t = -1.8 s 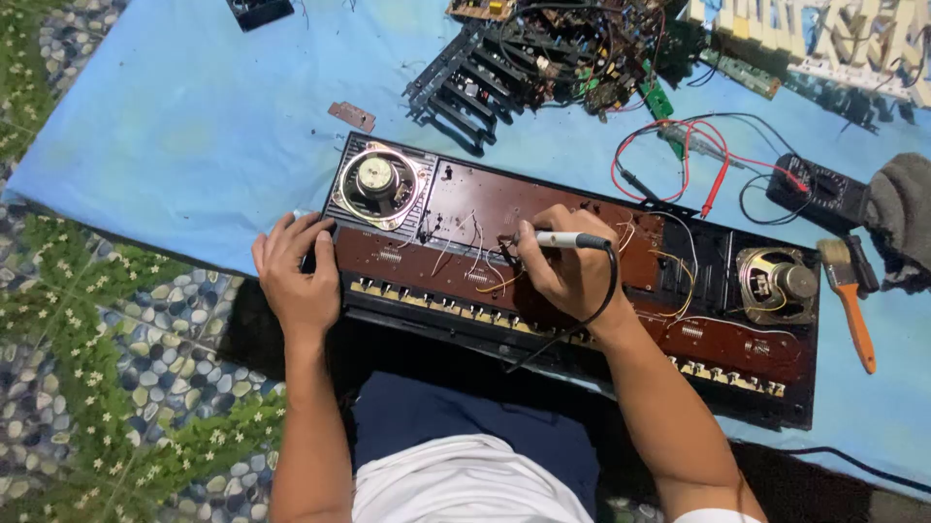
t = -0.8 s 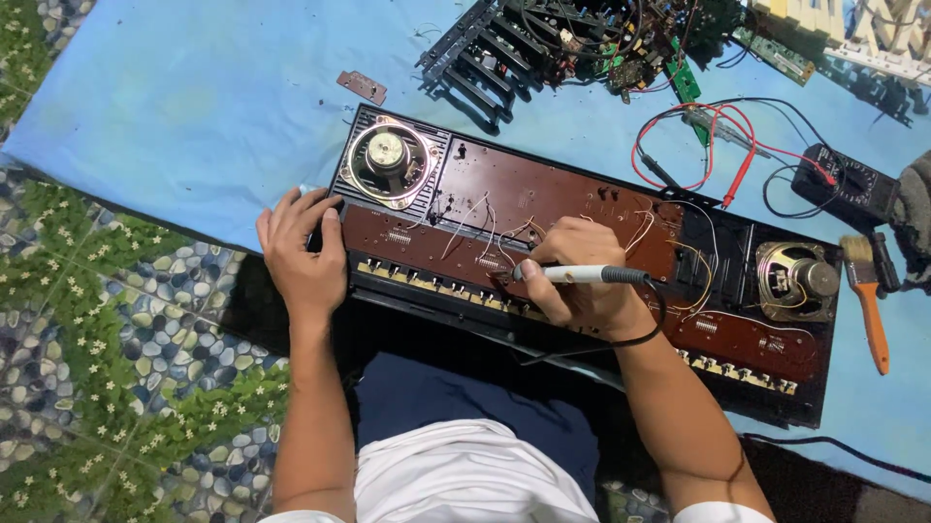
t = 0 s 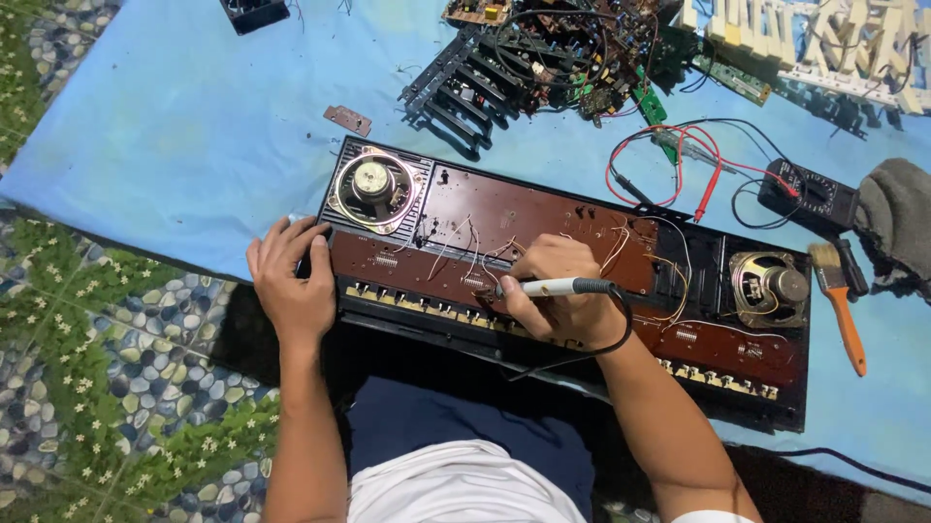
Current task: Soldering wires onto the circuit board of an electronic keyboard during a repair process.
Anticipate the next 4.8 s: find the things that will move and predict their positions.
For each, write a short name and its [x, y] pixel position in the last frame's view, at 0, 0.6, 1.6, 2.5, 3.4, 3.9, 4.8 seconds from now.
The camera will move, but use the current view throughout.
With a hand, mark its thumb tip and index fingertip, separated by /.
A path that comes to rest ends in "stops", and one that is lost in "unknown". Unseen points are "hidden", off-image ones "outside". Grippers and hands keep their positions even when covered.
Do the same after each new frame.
white soldering iron: [543, 288] [543, 286] [543, 288] [543, 288] [563, 301] [589, 237] [575, 232]
right hand: [502, 276]/[510, 287] [499, 278]/[509, 287] [500, 278]/[508, 287] [499, 279]/[508, 288] [518, 282]/[525, 292] [554, 217]/[564, 226] [548, 214]/[555, 230]

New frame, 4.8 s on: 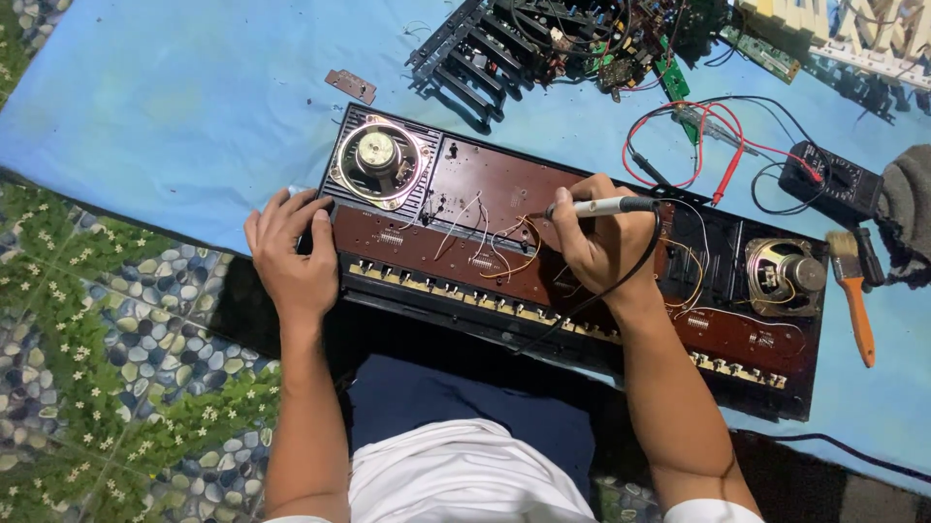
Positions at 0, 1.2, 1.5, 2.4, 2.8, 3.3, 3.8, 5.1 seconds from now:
white soldering iron: [589, 209] [583, 204] [582, 201] [577, 201] [581, 198] [581, 194] [581, 200] [599, 241]
left hand: [325, 211]/[334, 199] [323, 207]/[333, 195] [324, 207]/[334, 195] [326, 208]/[326, 175] [328, 207]/[337, 188] [324, 207]/[335, 196] stops
right hand: [562, 189]/[568, 207] [551, 189]/[564, 201] [552, 187]/[564, 200] [549, 190]/[563, 202] [550, 185]/[564, 197] [549, 184]/[561, 196] [549, 188]/[563, 198] [562, 219]/[569, 218]

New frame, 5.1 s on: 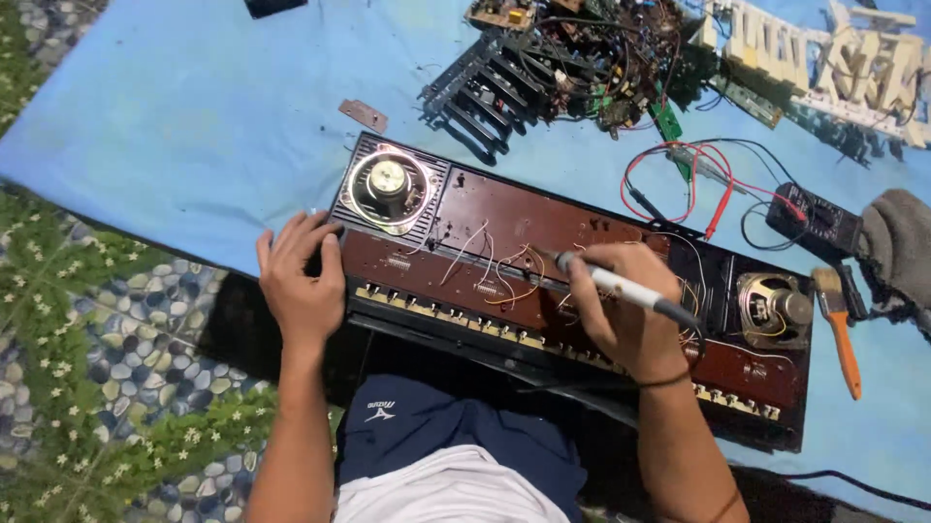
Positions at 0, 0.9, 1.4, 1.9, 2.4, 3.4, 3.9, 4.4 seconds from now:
white soldering iron: [611, 283] [620, 372] [620, 376] [622, 377] [617, 376] [613, 355] stops
right hand: [574, 260]/[581, 258] [585, 348]/[590, 339] [584, 352]/[589, 343] [587, 353]/[591, 346] [584, 346]/[586, 346] [566, 336]/[580, 325] [569, 335]/[577, 323] [570, 335]/[569, 321]

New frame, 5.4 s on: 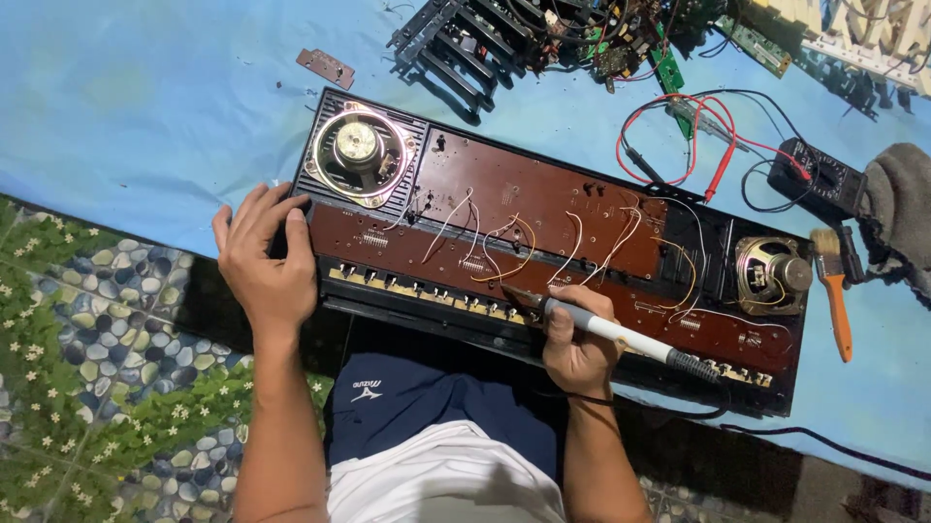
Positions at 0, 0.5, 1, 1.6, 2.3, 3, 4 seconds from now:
white soldering iron: [607, 328] [606, 329] [608, 328] [603, 326] [608, 330] [695, 336] [667, 245]
right hand: [559, 306]/[554, 292] [558, 306]/[555, 291] [560, 307]/[554, 290] [558, 305]/[554, 289] [561, 309]/[555, 293] [663, 303]/[669, 279] [628, 225]/[635, 218]

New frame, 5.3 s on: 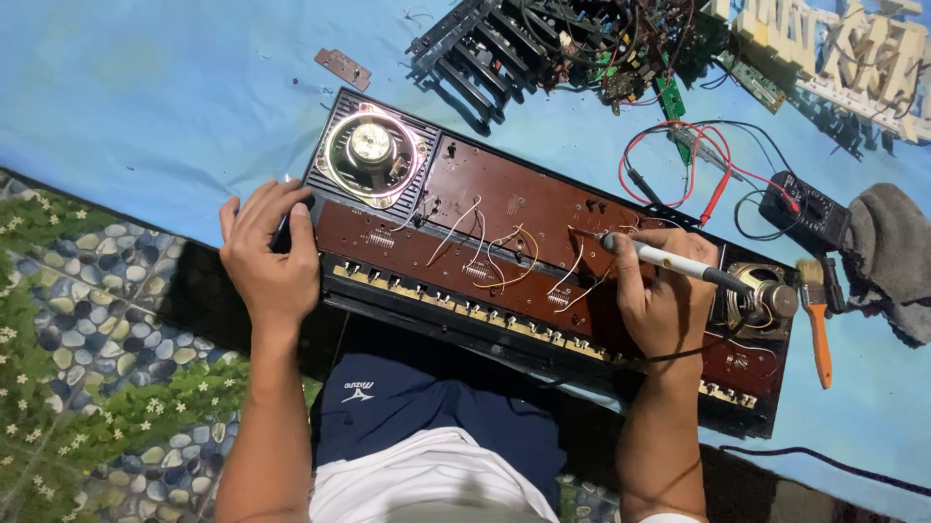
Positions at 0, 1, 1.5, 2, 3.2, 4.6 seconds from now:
left hand: [303, 205]/[313, 193] [293, 191]/[307, 182] [290, 188]/[302, 177] [288, 180]/[302, 169] [283, 172]/[298, 164] [290, 187]/[297, 173]
right hand: [616, 233]/[632, 246] [610, 231]/[627, 240] [613, 227]/[628, 239] [609, 223]/[625, 232] [612, 219]/[624, 228] [612, 228]/[631, 227]

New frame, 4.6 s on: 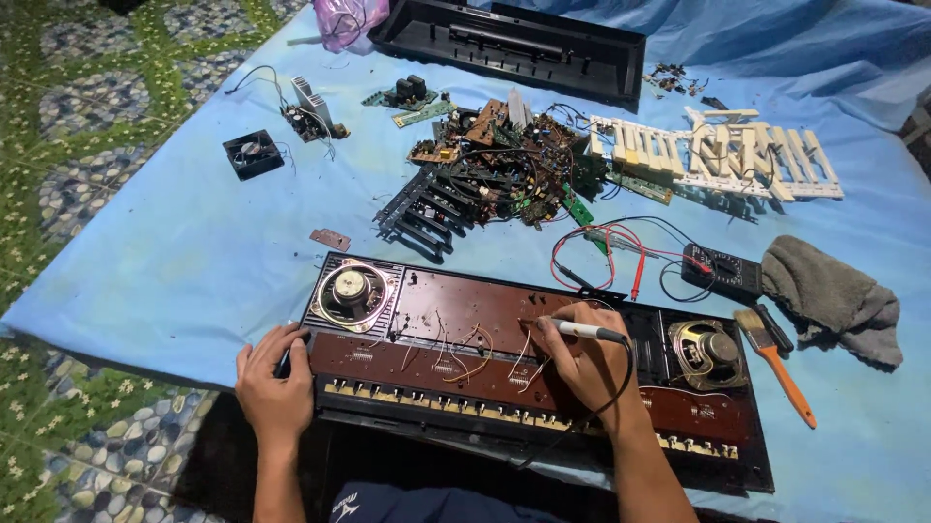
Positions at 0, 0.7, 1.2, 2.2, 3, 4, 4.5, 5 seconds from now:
white soldering iron: [572, 328] [573, 333] [572, 335] [602, 412] [606, 439] [613, 442] [607, 430] [611, 446]
left hand: [299, 345]/[304, 335] [299, 347]/[303, 337] [298, 349]/[307, 340] [306, 356]/[317, 349] [308, 359]/[318, 351] stops
right hand: [542, 325]/[558, 322] [540, 329]/[557, 331] [542, 331]/[556, 328] [560, 390]/[563, 387] [569, 413]/[573, 414] [575, 415]/[582, 421] [564, 412]/[581, 409] [571, 423]/[581, 425]

